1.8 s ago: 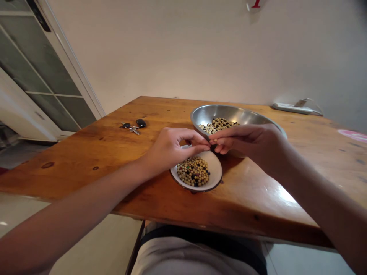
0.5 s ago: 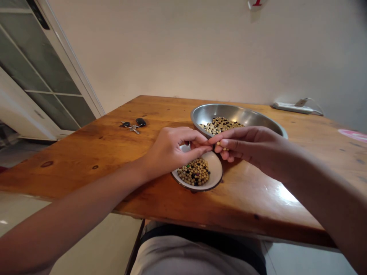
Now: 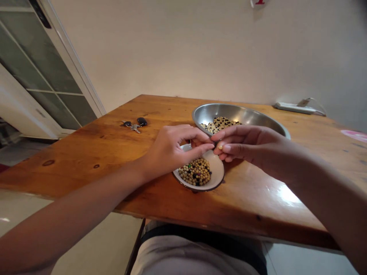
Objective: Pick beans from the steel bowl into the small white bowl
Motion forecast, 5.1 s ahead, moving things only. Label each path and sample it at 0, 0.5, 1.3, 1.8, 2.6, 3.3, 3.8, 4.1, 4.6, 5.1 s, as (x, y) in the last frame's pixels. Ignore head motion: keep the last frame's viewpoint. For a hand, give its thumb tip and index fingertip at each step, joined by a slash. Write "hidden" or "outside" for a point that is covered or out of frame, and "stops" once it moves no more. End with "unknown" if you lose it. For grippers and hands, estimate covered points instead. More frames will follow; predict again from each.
yellow soybean: (221, 147) (222, 149) (222, 142) (221, 143) (222, 143) (221, 144) (221, 144) (216, 146) (208, 144) hidden
left hand: (212, 148)/(210, 147) (213, 147)/(213, 147) (216, 151)/(214, 150) (216, 150)/(213, 149) (216, 149)/(212, 150) (217, 150)/(212, 149) (216, 150)/(211, 150) (217, 152)/(212, 151) (215, 152)/(208, 133) (213, 149)/(211, 147)
right hand: (221, 149)/(210, 140) (223, 152)/(217, 141) (225, 144)/(223, 140) (227, 143)/(218, 144) (228, 142)/(220, 143) (228, 143)/(218, 144) (229, 142)/(222, 144) (230, 151)/(214, 150) (231, 135)/(227, 130) (231, 135)/(227, 130)

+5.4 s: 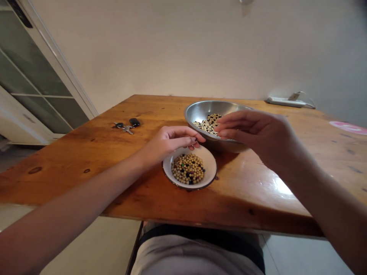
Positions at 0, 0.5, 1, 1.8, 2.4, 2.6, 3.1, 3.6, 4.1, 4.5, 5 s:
left hand: (198, 139)/(205, 141) (200, 145)/(208, 144) (201, 141)/(205, 146) (198, 138)/(198, 153) (197, 139)/(196, 156) (197, 139)/(196, 155) (196, 140)/(193, 156) (197, 140)/(196, 154) (199, 134)/(201, 144) (199, 137)/(198, 145) (200, 140)/(198, 145)
right hand: (220, 133)/(219, 124) (214, 134)/(215, 122) (195, 122)/(194, 116) (199, 123)/(202, 120) (198, 128)/(202, 121) (199, 125)/(202, 121) (197, 130)/(199, 126) (196, 125)/(192, 124) (201, 124)/(196, 125) (199, 127)/(196, 128) (198, 131)/(196, 134)

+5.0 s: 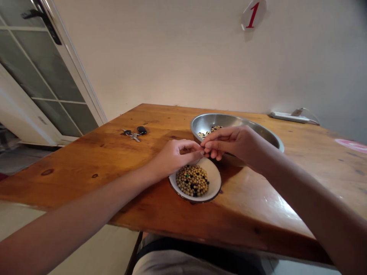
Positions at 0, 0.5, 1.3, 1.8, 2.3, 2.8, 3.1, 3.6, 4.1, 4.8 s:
yellow soybean: hidden hidden hidden hidden (216, 141) (215, 150) (216, 152) (212, 152) (212, 150) (208, 151)
left hand: (205, 153)/(203, 157) (208, 158)/(207, 162) (204, 149)/(205, 158) (204, 149)/(206, 158) (208, 154)/(208, 166) (209, 162)/(203, 173) (209, 162)/(202, 175) (208, 164)/(204, 176) (208, 161)/(205, 173) (206, 160)/(203, 170)
right hand: (204, 144)/(201, 146) (207, 137)/(199, 123) (203, 135)/(196, 131) (226, 125)/(219, 119) (215, 134)/(204, 134) (213, 142)/(207, 143) (214, 146)/(208, 144) (212, 147)/(205, 146) (213, 146)/(206, 145) (213, 146)/(202, 145)

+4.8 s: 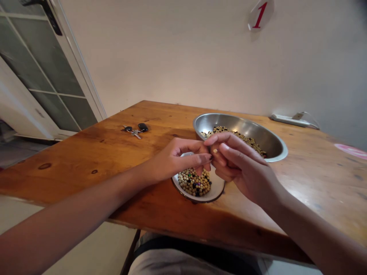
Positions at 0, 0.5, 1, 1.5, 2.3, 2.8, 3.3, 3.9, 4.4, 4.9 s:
yellow soybean: (215, 150) (205, 159) hidden hidden hidden hidden hidden hidden hidden hidden
left hand: (211, 159)/(207, 169) (209, 168)/(207, 170) (207, 163)/(204, 164) (204, 145)/(204, 144) (199, 167)/(199, 167) (203, 171)/(203, 170) (203, 172)/(203, 172) (203, 168)/(202, 168) (206, 172)/(208, 172) (204, 171)/(203, 171)
right hand: (220, 145)/(208, 144) (205, 151)/(207, 158) (204, 152)/(204, 158) (218, 141)/(207, 145) (220, 140)/(201, 146) (219, 137)/(198, 151) (217, 138)/(194, 150) (216, 141)/(190, 150) (215, 146)/(196, 150) (215, 145)/(194, 150)

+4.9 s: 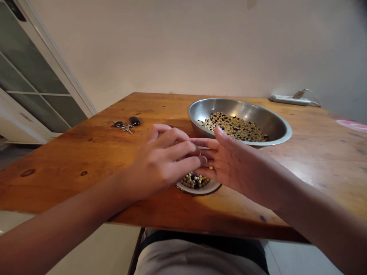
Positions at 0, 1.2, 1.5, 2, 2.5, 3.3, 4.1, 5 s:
yellow soybean: (211, 167) (210, 168) (210, 165) (209, 154) (199, 150) hidden hidden hidden
left hand: (201, 162)/(200, 162) (205, 166)/(210, 163) (205, 162)/(202, 155) (203, 156)/(200, 149) (199, 151)/(193, 143) (203, 162)/(198, 146) (201, 164)/(200, 156) (201, 160)/(200, 159)
right hand: (211, 132)/(188, 140) (212, 127)/(182, 134) (220, 119)/(187, 126) (225, 117)/(191, 126) (199, 151)/(199, 153) (200, 155)/(195, 153) (202, 156)/(198, 156) (233, 108)/(234, 111)

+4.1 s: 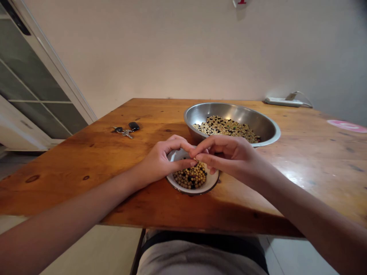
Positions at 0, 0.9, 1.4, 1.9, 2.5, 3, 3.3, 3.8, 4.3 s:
right hand: (196, 158)/(193, 158) (227, 112)/(228, 114) (216, 125)/(215, 128) (217, 120)/(214, 120) (209, 126)/(207, 126) (213, 126)/(209, 124) (211, 125)/(208, 125) (209, 140)/(211, 133) (219, 145)/(211, 138)

